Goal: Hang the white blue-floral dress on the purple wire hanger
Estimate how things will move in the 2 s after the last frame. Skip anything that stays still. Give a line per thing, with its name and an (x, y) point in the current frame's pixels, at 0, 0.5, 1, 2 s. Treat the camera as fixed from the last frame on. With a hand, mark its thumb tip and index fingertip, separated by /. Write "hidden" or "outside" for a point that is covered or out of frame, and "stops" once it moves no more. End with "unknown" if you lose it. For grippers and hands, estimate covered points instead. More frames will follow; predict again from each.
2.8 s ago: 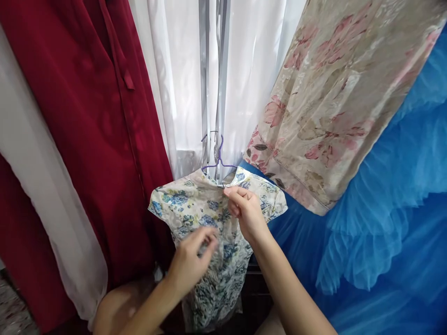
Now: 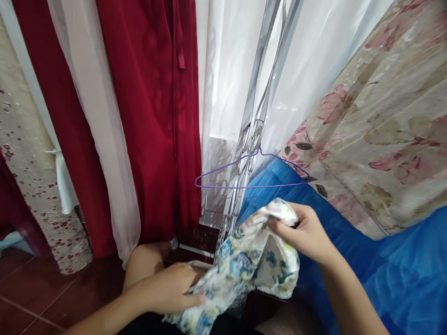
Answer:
white blue-floral dress: (241, 268) (218, 229) (220, 229) (225, 234)
left hand: (205, 292)/(205, 284) (181, 179)/(185, 181) (172, 179)/(180, 175) (213, 161)/(215, 164)
right hand: (267, 223)/(270, 224) (260, 191)/(261, 199) (258, 197)/(263, 205) (259, 210)/(251, 209)

